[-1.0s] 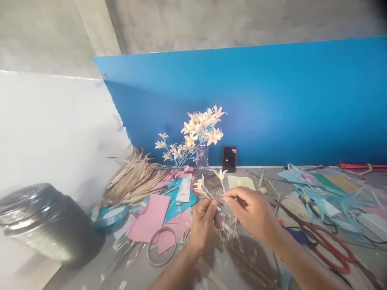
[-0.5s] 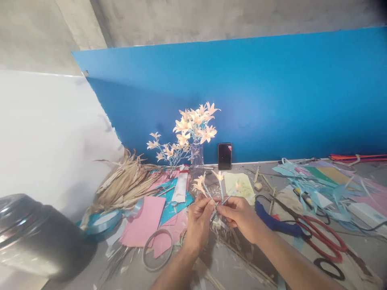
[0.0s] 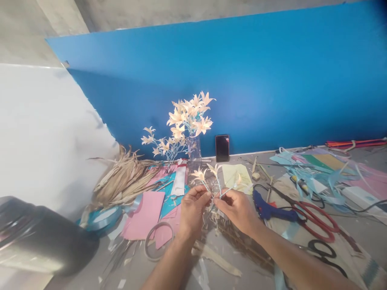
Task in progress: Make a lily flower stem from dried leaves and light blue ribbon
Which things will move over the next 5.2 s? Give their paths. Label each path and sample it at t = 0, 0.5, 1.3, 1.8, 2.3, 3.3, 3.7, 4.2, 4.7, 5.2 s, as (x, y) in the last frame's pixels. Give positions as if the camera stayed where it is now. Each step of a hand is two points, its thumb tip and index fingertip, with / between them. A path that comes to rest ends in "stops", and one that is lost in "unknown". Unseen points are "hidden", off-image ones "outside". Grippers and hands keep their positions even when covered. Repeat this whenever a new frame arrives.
lily sprig with light blue wrapped stems: (216, 196) (218, 193) (216, 195) (216, 196) (212, 188) (214, 196) stops
single dried-leaf lily flower: hidden (193, 187) (196, 186) (195, 185) (193, 182) (217, 173) (216, 175) (216, 177) stops
left hand: (211, 193)/(209, 190) (209, 192)/(208, 196) (207, 192)/(207, 196) (210, 194)/(209, 198) (207, 192)/(206, 198) (216, 196)/(213, 195) (216, 197)/(214, 196) (215, 197)/(213, 196) (215, 198)/(214, 196) (217, 199)/(217, 197)
right hand: (216, 201)/(216, 205) (215, 195)/(220, 203) (212, 198)/(214, 202) (211, 199)/(213, 203) (212, 197)/(209, 198) (216, 183)/(219, 189) (213, 184)/(216, 190) (216, 184)/(219, 189) (215, 184)/(217, 191) (216, 185)/(215, 189)

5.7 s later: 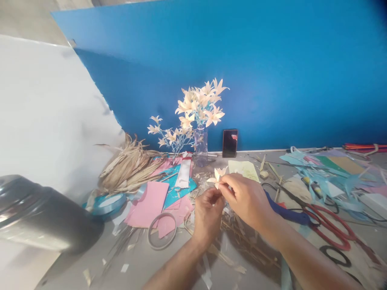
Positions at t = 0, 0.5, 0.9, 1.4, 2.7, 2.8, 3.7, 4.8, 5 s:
lily sprig with light blue wrapped stems: (222, 196) (227, 197) (228, 201) (226, 200) (220, 195) (221, 193) (226, 193) (232, 191) (230, 194)
single dried-leaf lily flower: (218, 177) (224, 173) (223, 177) (222, 176) (196, 182) (194, 182) (196, 180) (201, 182) (195, 185)
left hand: (226, 195)/(230, 195) (225, 200)/(231, 198) (224, 203)/(233, 199) (227, 202)/(235, 198) (218, 189)/(215, 193) (219, 190)/(216, 195) (210, 184)/(209, 191) (215, 189)/(216, 195) (212, 187)/(211, 192)
right hand: (223, 184)/(223, 189) (227, 183)/(234, 192) (228, 186)/(231, 193) (228, 186)/(230, 194) (219, 194)/(219, 195) (219, 194)/(219, 193) (218, 193)/(223, 200) (223, 195)/(227, 204) (222, 199)/(226, 207)

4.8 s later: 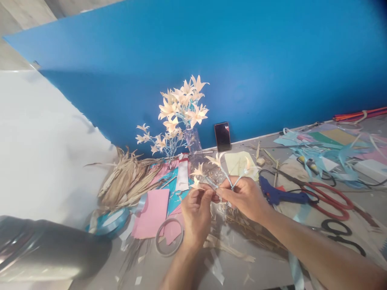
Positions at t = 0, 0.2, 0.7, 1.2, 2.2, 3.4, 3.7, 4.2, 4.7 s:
lily sprig with light blue wrapped stems: (227, 188) (227, 190) (228, 191) (227, 191) (227, 192) (228, 197) (231, 194) stops
single dried-leaf lily flower: (196, 184) (191, 189) (191, 187) (193, 197) (197, 198) (201, 187) (199, 187) (196, 192) (197, 196)
left hand: (211, 188)/(213, 194) (207, 187)/(208, 192) (209, 187)/(205, 190) (204, 191)/(207, 197) (207, 191)/(212, 199) (213, 191)/(214, 201) (214, 192)/(214, 196) (212, 190)/(213, 191) (217, 192)/(215, 192)

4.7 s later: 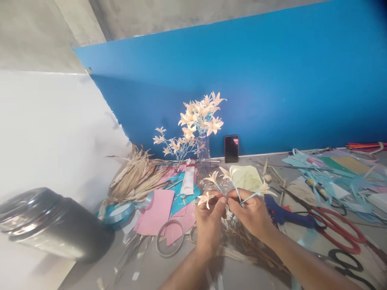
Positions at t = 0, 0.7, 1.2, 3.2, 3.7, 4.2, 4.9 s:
lily sprig with light blue wrapped stems: (237, 201) (231, 196) (232, 191) (227, 188) stops
single dried-leaf lily flower: (205, 199) (202, 189) (204, 187) hidden hidden (196, 186) (196, 184)
left hand: (224, 198)/(222, 198) (219, 193)/(218, 201) (222, 188)/(222, 193) unknown
right hand: (230, 200)/(228, 210) (225, 200)/(228, 203) (224, 194)/(228, 197) (226, 196)/(226, 198) (224, 192)/(226, 198) stops

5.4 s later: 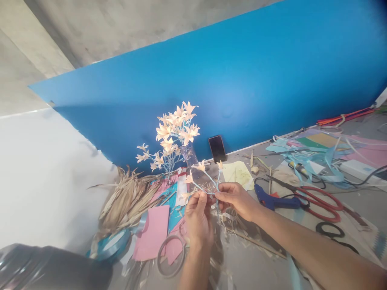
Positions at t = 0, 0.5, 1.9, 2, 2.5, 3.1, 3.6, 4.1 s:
lily sprig with light blue wrapped stems: (215, 190) (215, 191) (215, 192) (215, 192) (215, 192) (215, 194) (219, 203) (225, 210)
single dried-leaf lily flower: (185, 197) (185, 199) (188, 193) (191, 193) (189, 195) (190, 192) (199, 189) (216, 188)
left hand: (205, 192)/(205, 196) (208, 194)/(206, 195) (207, 194)/(206, 197) (208, 194)/(204, 195) (204, 193)/(203, 197) (206, 193)/(204, 197) (214, 196)/(212, 202) (221, 198)/(221, 205)
right hand: (215, 195)/(217, 200) (215, 194)/(216, 200) (213, 196)/(216, 201) (213, 196)/(216, 201) (212, 198)/(217, 202) (214, 197)/(214, 197) (217, 200)/(224, 208) (220, 196)/(219, 194)

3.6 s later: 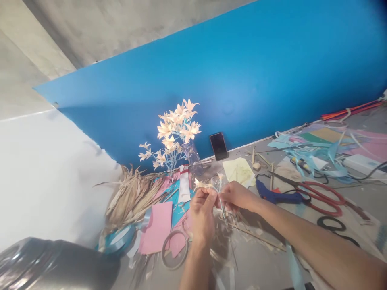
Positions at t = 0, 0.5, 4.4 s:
lily sprig with light blue wrapped stems: (220, 199) (224, 207) (224, 207)
single dried-leaf lily flower: (200, 185) (217, 184) (245, 256)
left hand: (215, 191)/(213, 197) (222, 194)/(222, 201) (270, 276)/(270, 289)
right hand: (218, 196)/(225, 204) (221, 192)/(220, 190) (320, 208)/(321, 214)

